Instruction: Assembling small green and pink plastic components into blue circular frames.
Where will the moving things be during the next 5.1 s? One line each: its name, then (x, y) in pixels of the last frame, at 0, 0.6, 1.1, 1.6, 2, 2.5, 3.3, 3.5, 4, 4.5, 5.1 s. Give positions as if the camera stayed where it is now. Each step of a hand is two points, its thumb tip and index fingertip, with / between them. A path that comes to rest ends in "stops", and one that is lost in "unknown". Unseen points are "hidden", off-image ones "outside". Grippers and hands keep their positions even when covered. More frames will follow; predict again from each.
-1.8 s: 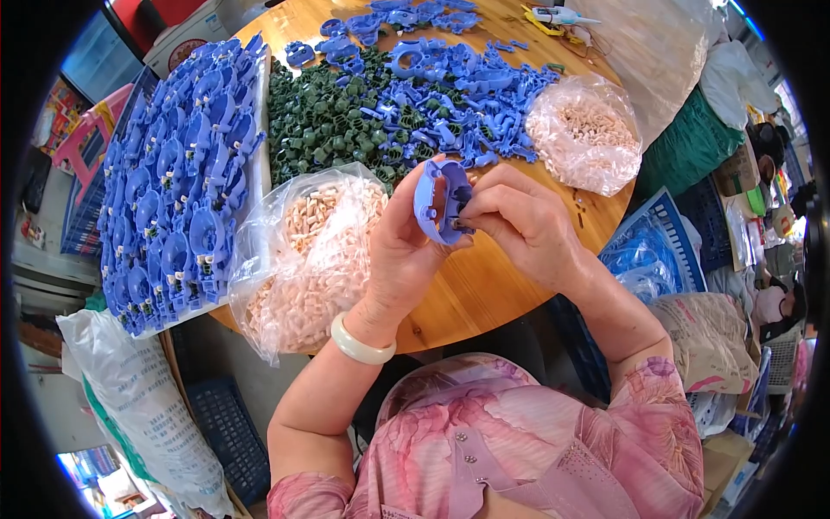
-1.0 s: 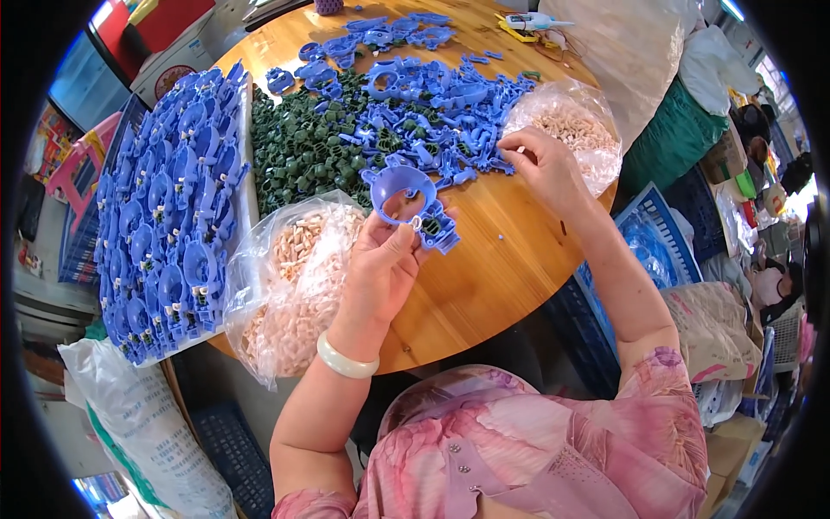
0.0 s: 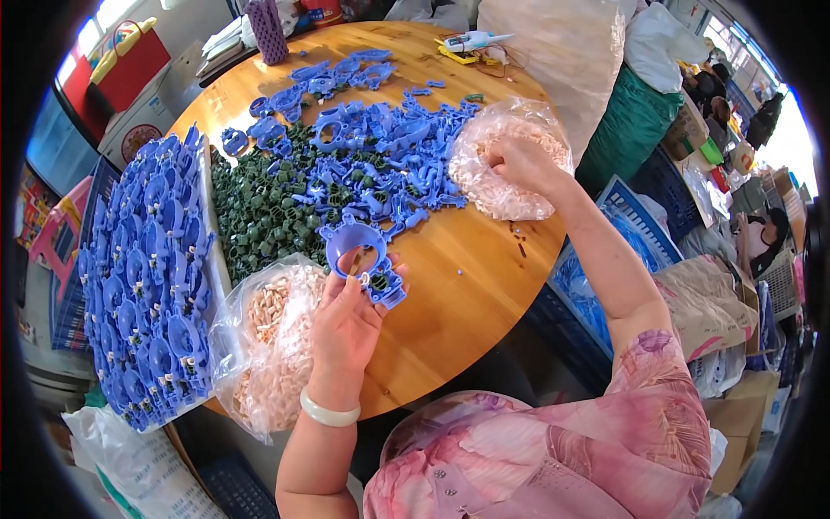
blue circular plastic frame: (363, 259) (363, 262) (362, 258) (369, 267) (370, 269) (377, 273) (383, 270) (391, 269) (399, 244) (408, 275) (397, 277)
small pink peg: (364, 278) (362, 279) (371, 279) (386, 287) (387, 289) (395, 294) (381, 291) (386, 293) hidden hidden hidden
small pink peg: hidden hidden (431, 231) (390, 266) (392, 267) (398, 270) (404, 280) (408, 286) hidden hidden hidden
left hand: (351, 276)/(359, 244) (347, 278)/(358, 247) (365, 281)/(362, 238) (384, 297)/(363, 240) (391, 301)/(363, 242) (401, 307)/(363, 239) (366, 290)/(392, 245) (370, 287)/(400, 251) (440, 314)/(424, 260) (423, 314)/(425, 276) (356, 278)/(363, 248)
right hand: (500, 167)/(495, 164) (504, 151)/(495, 148) (446, 227)/(438, 218) (403, 269)/(401, 260) (408, 275)/(406, 263) (411, 278)/(414, 271) (395, 235)/(389, 220) (394, 235)/(387, 230) (407, 226)/(406, 222) (403, 252)/(397, 257) (403, 270)/(408, 272)

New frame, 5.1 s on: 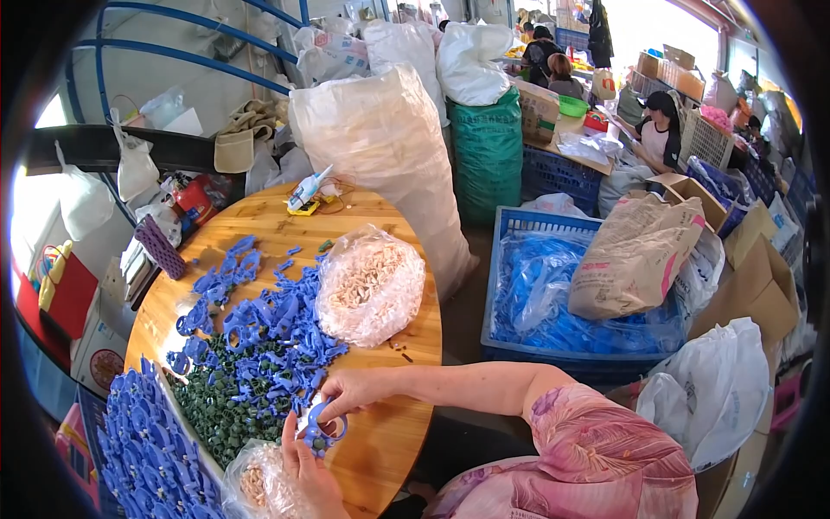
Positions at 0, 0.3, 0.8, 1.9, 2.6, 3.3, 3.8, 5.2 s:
blue circular plastic frame: (324, 427) (323, 425) (325, 435) (326, 429) (289, 434) (296, 431) (297, 436) (309, 439)
left hand: (293, 440)/(291, 417) (293, 437)/(295, 417) (316, 445)/(305, 421) (304, 429)/(318, 417) (271, 442)/(277, 432) (277, 439)/(284, 428) (280, 435)/(289, 430) (288, 432)/(301, 429)
right hand: (322, 421)/(333, 419) (324, 420)/(332, 417) (324, 424)/(334, 425) (318, 425)/(330, 412) (309, 402)/(303, 400) (300, 406)/(290, 402) (308, 440)/(298, 437) (311, 434)/(298, 438)

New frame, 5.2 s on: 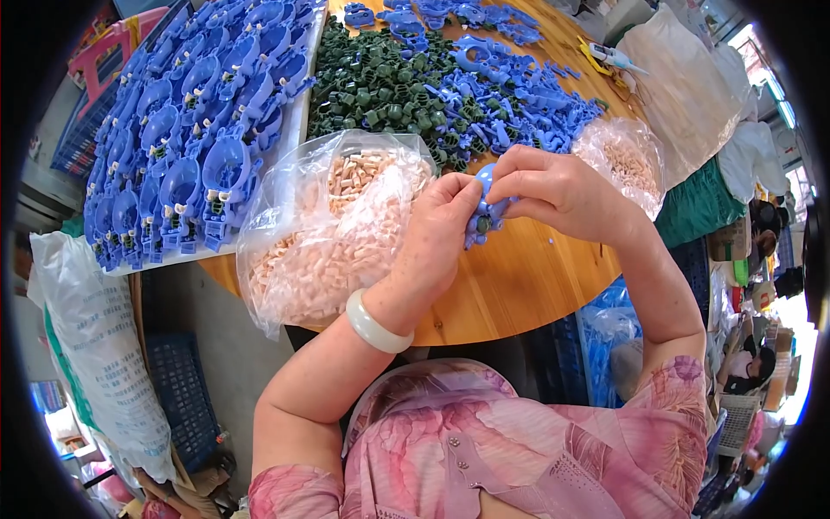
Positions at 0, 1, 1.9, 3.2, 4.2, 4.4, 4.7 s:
blue circular plastic frame: (484, 208) (488, 221) (472, 181) (483, 181) stops
small blue plastic arm piece: hidden hidden (471, 175) (478, 176) (487, 181) stops
small blue plastic arm piece: hidden hidden (514, 177) (513, 202) stops
left hand: (476, 177)/(488, 191) (480, 183)/(495, 199) (448, 162)/(467, 170) (455, 160)/(473, 170) (460, 164)/(482, 172) stops
right hand: (513, 210)/(499, 199) (519, 214)/(500, 195) (527, 177)/(519, 164) (527, 201)/(525, 184) unknown

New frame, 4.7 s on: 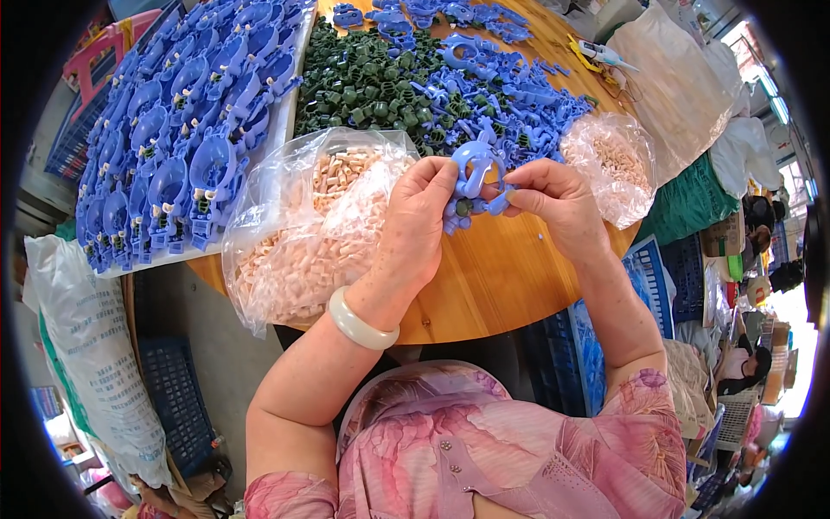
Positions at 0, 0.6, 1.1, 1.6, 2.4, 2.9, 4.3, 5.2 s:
blue circular plastic frame: (473, 180) (472, 183) (472, 192) (471, 194) (470, 201) (472, 201) (477, 219) (475, 216)
small blue plastic arm piece: (475, 178) (475, 180) (473, 179) (469, 180) (472, 187) (471, 187) (481, 202) (479, 200)
small blue plastic arm piece: (498, 202) (497, 203) (492, 204) (494, 206) (492, 214) (514, 198) (510, 216) (494, 230)
left hand: (450, 159)/(464, 168) (450, 160)/(466, 170) (452, 167)/(471, 172) (450, 163)/(471, 169) (457, 174)/(475, 182) (459, 177)/(481, 184) (470, 189)/(493, 200) (467, 186)/(484, 202)
right hand: (512, 194)/(508, 182) (512, 197)/(506, 184) (510, 197)/(506, 181) (504, 212)/(496, 193) (507, 218)/(496, 201) (517, 213)/(509, 191) (518, 234)/(500, 227) (517, 232)/(506, 222)

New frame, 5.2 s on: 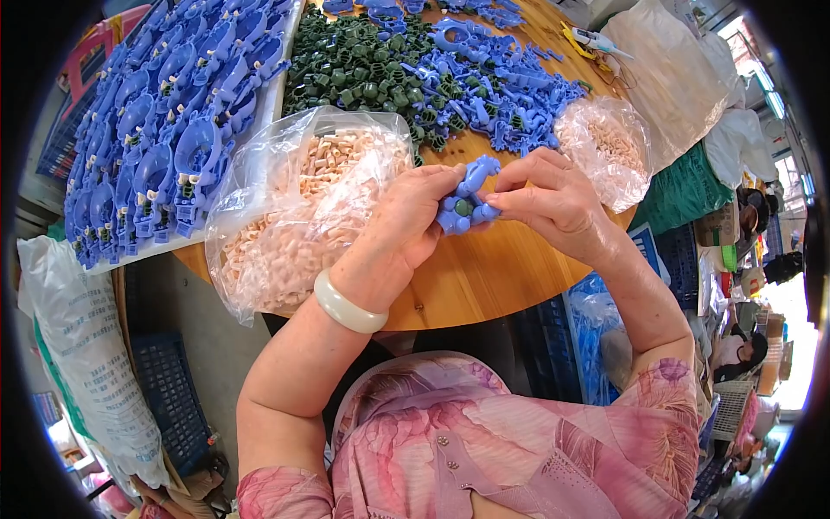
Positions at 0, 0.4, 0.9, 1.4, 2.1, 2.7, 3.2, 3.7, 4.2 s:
blue circular plastic frame: (468, 196) (466, 195) (472, 190) (498, 177) (482, 138) (147, 10) outside outside outside
left hand: (459, 166)/(477, 182) (455, 165)/(474, 179) (453, 160)/(475, 168) (493, 173)/(492, 166) (471, 165)/(460, 117) (140, 26)/(130, 21) outside outside outside
right hand: (512, 213)/(500, 202) (502, 217)/(496, 200) (510, 201)/(511, 179) (516, 186)/(514, 143) (529, 174)/(545, 126) (516, 180)/(512, 174) (517, 187)/(508, 182) (512, 189)/(507, 183) (509, 192)/(504, 184)

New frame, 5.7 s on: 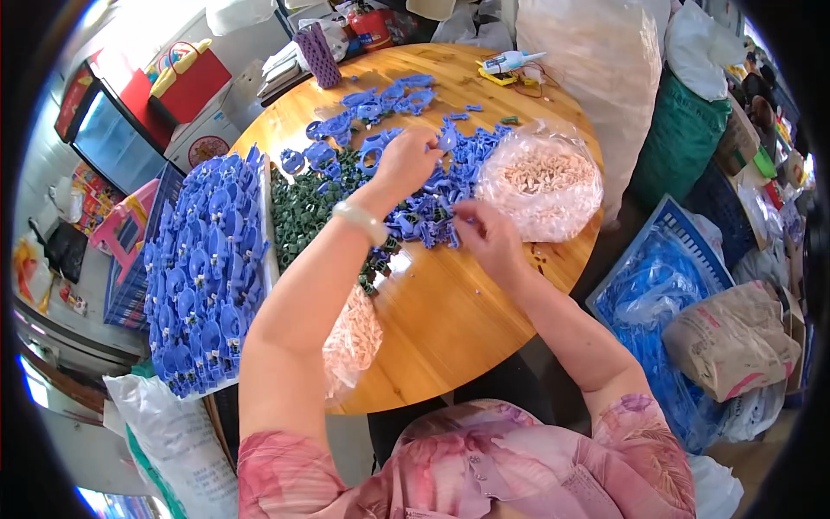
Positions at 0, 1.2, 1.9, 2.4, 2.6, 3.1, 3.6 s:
blue circular plastic frame: (445, 138) (305, 225) (319, 230) (336, 231) (337, 234) (341, 233) (366, 216)
small dark green plastic cap: hidden hidden (386, 251) (356, 252) (359, 253) (359, 258) hidden
left hand: (438, 154)/(433, 150) (283, 243)/(308, 214) (306, 245)/(321, 221) (342, 258)/(333, 220) (345, 265)/(333, 223) (342, 259)/(340, 221) (374, 254)/(379, 235)
right hand: (456, 224)/(456, 212) (381, 216)/(383, 217) (393, 250)/(393, 243) (369, 257)/(369, 250) (372, 260)/(370, 252) (377, 272)/(368, 260) (340, 274)/(330, 266)

